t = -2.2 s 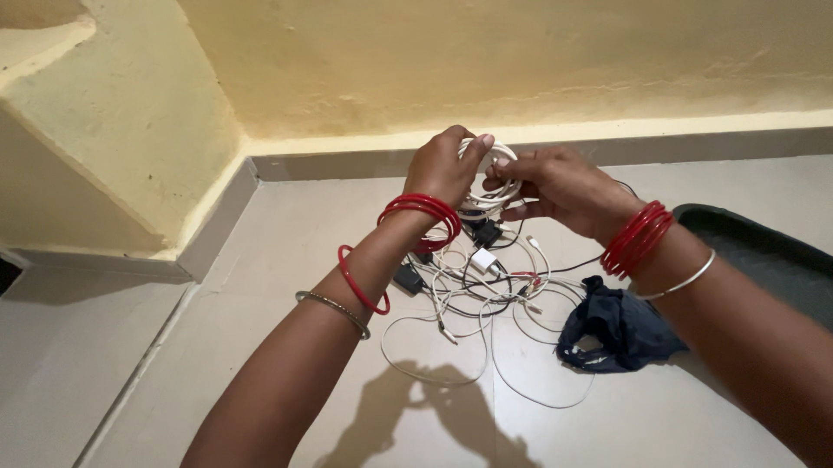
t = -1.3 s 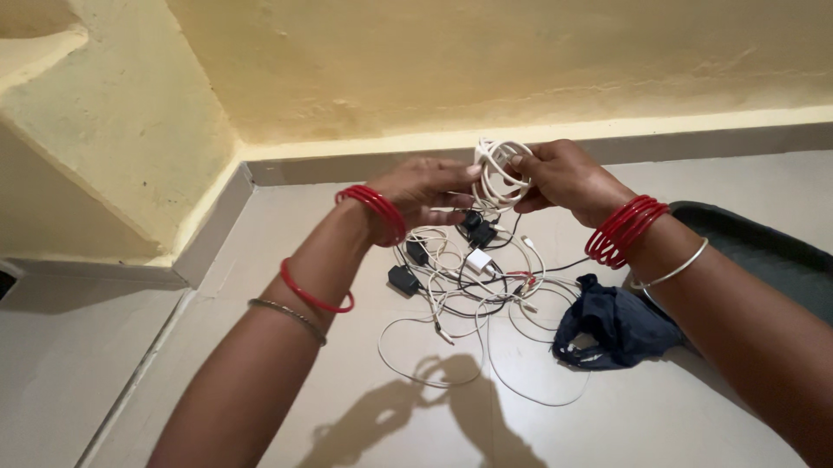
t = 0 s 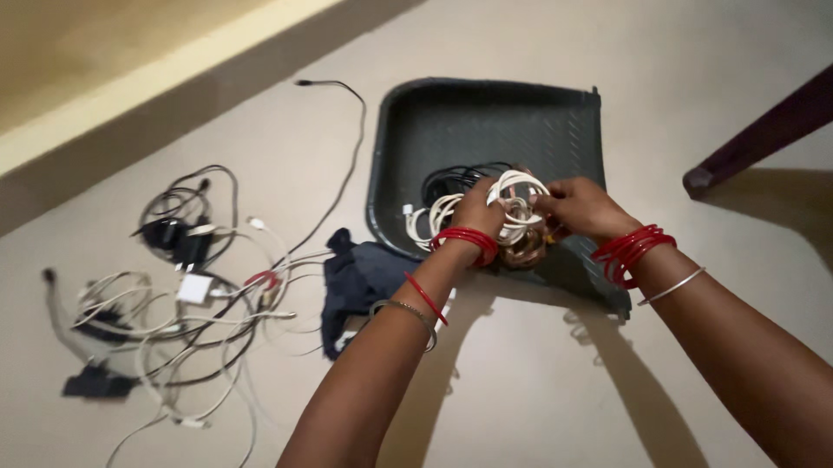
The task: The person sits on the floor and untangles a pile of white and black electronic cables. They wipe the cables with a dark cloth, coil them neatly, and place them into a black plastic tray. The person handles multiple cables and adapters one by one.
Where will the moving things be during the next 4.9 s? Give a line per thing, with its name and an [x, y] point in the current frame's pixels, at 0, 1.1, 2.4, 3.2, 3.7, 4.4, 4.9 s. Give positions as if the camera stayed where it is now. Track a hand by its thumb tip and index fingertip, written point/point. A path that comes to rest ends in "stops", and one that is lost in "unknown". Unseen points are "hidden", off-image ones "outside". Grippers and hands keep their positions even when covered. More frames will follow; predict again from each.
coiled white cable: [518, 200] [557, 175] hidden [469, 201] stops
dark blue cloth: [362, 286] [362, 286] [362, 286] [362, 286] [360, 315] [392, 358] [400, 350]
left hand: [504, 203]/[499, 180] [544, 183]/[541, 165] [330, 250]/[334, 232] [135, 387]/[149, 360] [185, 370]/[195, 356] [183, 378]/[195, 361] [196, 379]/[194, 365]
right hand: [535, 198]/[537, 213] [549, 171]/[561, 171] [418, 205]/[425, 187] [312, 277]/[311, 258] [356, 267]/[348, 265] [398, 305]/[409, 302] [407, 315]/[394, 307]

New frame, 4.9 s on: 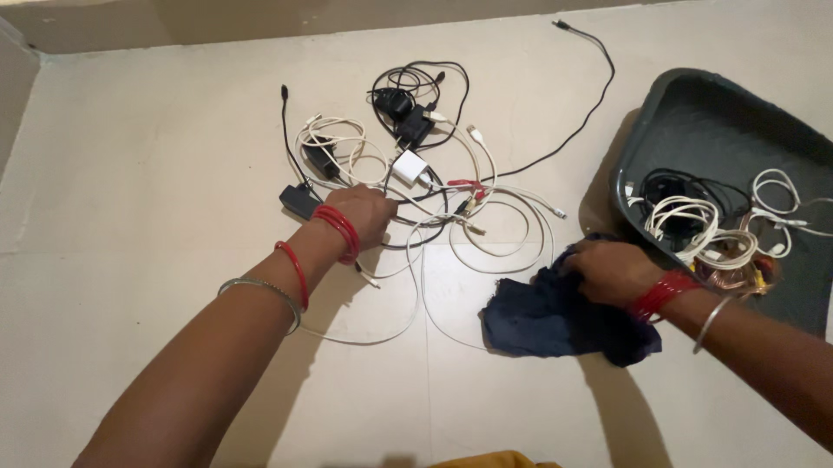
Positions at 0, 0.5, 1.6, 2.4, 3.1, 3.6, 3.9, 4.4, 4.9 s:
dark blue cloth: [566, 313] [566, 288] [540, 259] [508, 287] [512, 306] [493, 366] [492, 344] [514, 314] [570, 273]
black power adapter with cord: [299, 200] [299, 200] [299, 200] [319, 232] [319, 183] [406, 128] [447, 94] outside outside
left hand: [382, 233]/[382, 220] [391, 215]/[397, 214] [403, 162]/[411, 150] [310, 251]/[300, 210] [317, 215]/[307, 169] [418, 173]/[393, 121] [451, 90]/[404, 7] [407, 165]/[401, 167] [279, 50]/[271, 49]
right hand: [588, 285]/[571, 270] [609, 202]/[597, 213] [580, 167]/[579, 163] [467, 189]/[474, 184] [464, 192]/[463, 184] [394, 215]/[396, 143] [434, 177]/[439, 132] [583, 12]/[540, 41] outside/[614, 7]

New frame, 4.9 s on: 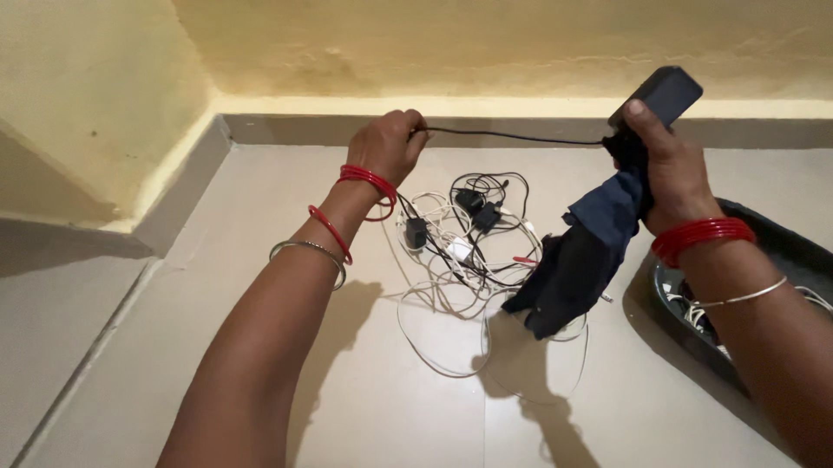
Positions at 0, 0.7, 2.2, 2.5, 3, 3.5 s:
dark blue cloth: [583, 247] [561, 258] [520, 244] [568, 109] [514, 150] [514, 154]
black power adapter with cord: [657, 101] [541, 111] [516, 29] outside [462, 7] [479, 108]
left hand: [423, 131]/[417, 131] [364, 41]/[364, 39] [509, 4]/[515, 23] outside outside [476, 72]/[498, 93]
right hand: [632, 107]/[618, 123] [518, 141]/[530, 144] [522, 81]/[528, 65] outside outside [505, 96]/[519, 68]

